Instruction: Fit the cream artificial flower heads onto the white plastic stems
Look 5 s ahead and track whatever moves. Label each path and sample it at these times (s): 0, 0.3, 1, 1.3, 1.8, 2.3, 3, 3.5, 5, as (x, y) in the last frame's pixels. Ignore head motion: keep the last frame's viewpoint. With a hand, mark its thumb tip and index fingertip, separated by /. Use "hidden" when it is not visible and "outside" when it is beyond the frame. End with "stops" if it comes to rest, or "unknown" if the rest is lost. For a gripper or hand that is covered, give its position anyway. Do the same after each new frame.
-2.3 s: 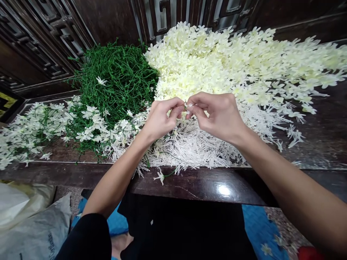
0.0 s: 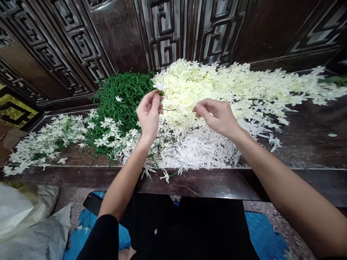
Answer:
green sprig with cream flowers: (159, 87) (75, 87) hidden hidden hidden hidden hidden hidden hidden
thin green plastic stem: hidden hidden hidden hidden hidden hidden hidden (168, 118) (179, 120)
cream flower head: hidden hidden hidden hidden hidden hidden hidden (191, 115) (185, 120)
left hand: (156, 96)/(160, 90) (73, 96)/(73, 92) (152, 121)/(158, 116) (153, 115)/(153, 112) (153, 118)/(155, 114) (155, 103)/(157, 100) (144, 84)/(146, 96) (178, 118)/(177, 115) (182, 122)/(180, 119)
right hand: (194, 107)/(192, 113) (193, 111)/(191, 114) (193, 116)/(193, 122) (193, 116)/(192, 121) (194, 116)/(191, 121) (193, 117)/(192, 121) (195, 119)/(194, 121) (193, 116)/(188, 116) (192, 125)/(189, 124)

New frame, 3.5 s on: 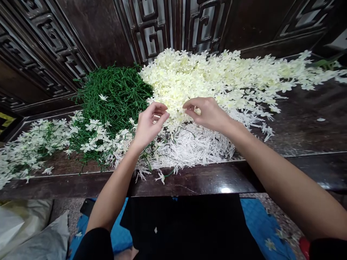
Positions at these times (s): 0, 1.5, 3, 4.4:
thin green plastic stem: (158, 116) (170, 117) (173, 119) (171, 123)
cream flower head: (183, 110) (177, 117) (177, 119) (173, 122)
left hand: (169, 115)/(167, 111) (173, 119)/(171, 116) (176, 123)/(176, 118) (178, 128)/(170, 122)
right hand: (185, 112)/(180, 112) (184, 121)/(182, 121) (178, 122)/(178, 123) (173, 129)/(174, 128)

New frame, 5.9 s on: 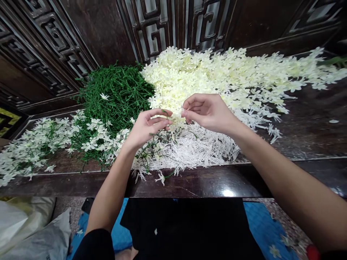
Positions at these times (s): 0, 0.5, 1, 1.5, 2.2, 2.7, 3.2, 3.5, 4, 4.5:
cream flower head: (181, 113) (178, 116) (177, 118) (177, 119) (177, 118) stops
left hand: (172, 123)/(173, 118) (172, 121)/(175, 119) (174, 126)/(176, 122) (173, 123)/(175, 122) (175, 121)/(175, 125) (174, 121)/(173, 125) (174, 118)/(177, 119) (175, 117)/(176, 114) (175, 118)/(174, 119) (175, 120)/(173, 120)
right hand: (179, 118)/(182, 114) (177, 123)/(180, 119) (176, 124)/(179, 120) (177, 125)/(179, 122) (175, 125)/(176, 120) (174, 126)/(169, 113) (176, 122)/(179, 121) (175, 122)/(180, 122) (174, 122)/(177, 123) (176, 122)/(178, 125)

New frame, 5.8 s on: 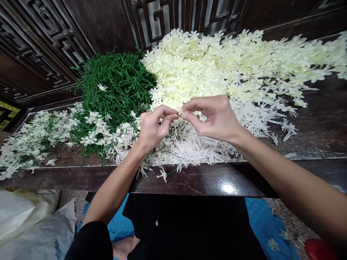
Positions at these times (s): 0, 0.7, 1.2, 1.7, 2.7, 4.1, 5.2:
thin green plastic stem: (178, 115) (177, 109) (175, 108) (175, 109) (176, 110) (178, 108) (178, 111)
left hand: (176, 115)/(177, 118) (176, 111)/(179, 111) (178, 112)/(178, 107) (175, 111)/(176, 114) (176, 112)/(177, 115) (174, 112)/(182, 110) (174, 113)/(177, 116)
right hand: (182, 118)/(180, 124) (179, 118)/(179, 112) (182, 113)/(182, 115) (180, 119)/(185, 102) (178, 117)/(177, 115) (181, 111)/(177, 114) (182, 112)/(178, 119)

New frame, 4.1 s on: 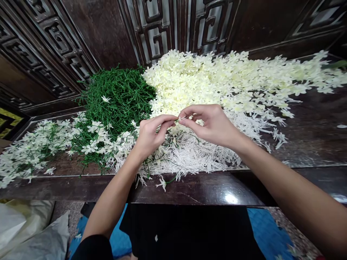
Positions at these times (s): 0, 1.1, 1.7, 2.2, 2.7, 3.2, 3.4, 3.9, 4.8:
thin green plastic stem: (177, 119) (176, 122) (176, 122) (176, 123) (176, 125) (176, 118) (162, 112) (158, 121) (155, 125)
cream flower head: (179, 119) (180, 121) (180, 121) (179, 122) (179, 123) (180, 115) (164, 105) (155, 108) (145, 122)
left hand: (173, 122)/(180, 120) (173, 123)/(176, 126) (174, 123)/(176, 126) (173, 124)/(177, 127) (172, 125)/(176, 129) (175, 121)/(176, 123) (165, 111)/(165, 114) (170, 118)/(161, 119) (178, 121)/(168, 122)
right hand: (179, 122)/(176, 124) (180, 123)/(176, 129) (180, 124)/(179, 129) (180, 124)/(178, 130) (183, 124)/(178, 132) (184, 118)/(183, 116) (191, 108)/(193, 106) (198, 118)/(193, 120) (190, 132)/(184, 128)

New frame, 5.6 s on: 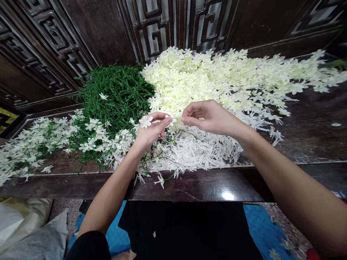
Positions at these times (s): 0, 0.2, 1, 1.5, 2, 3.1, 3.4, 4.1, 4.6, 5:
thin green plastic stem: (155, 122) (156, 122) (160, 124) (155, 121) (158, 124) (167, 130) (164, 130) (163, 128) (160, 123) (161, 122)
cream flower head: (146, 121) (146, 122) (151, 127) (146, 122) (149, 123) (162, 130) (170, 132) (170, 128) (165, 120) (163, 116)
cream flower head: (173, 120) (174, 120) (177, 122) (171, 119) (174, 125) (177, 125) (177, 125) (177, 126) (175, 125) (174, 124)
left hand: (174, 119)/(170, 119) (177, 122)/(171, 119) (178, 124)/(175, 123) (169, 120)/(168, 123) (175, 126)/(175, 123) (170, 135)/(173, 131) (161, 133)/(171, 131) (166, 130)/(174, 127) (171, 127)/(173, 121) (178, 127)/(174, 120)
right hand: (178, 123)/(181, 124) (174, 128)/(174, 128) (175, 127)/(177, 130) (189, 112)/(191, 115) (173, 130)/(175, 130) (175, 126)/(178, 124) (177, 126)/(178, 125) (177, 129)/(177, 129) (175, 129)/(177, 126) (174, 127)/(176, 127)

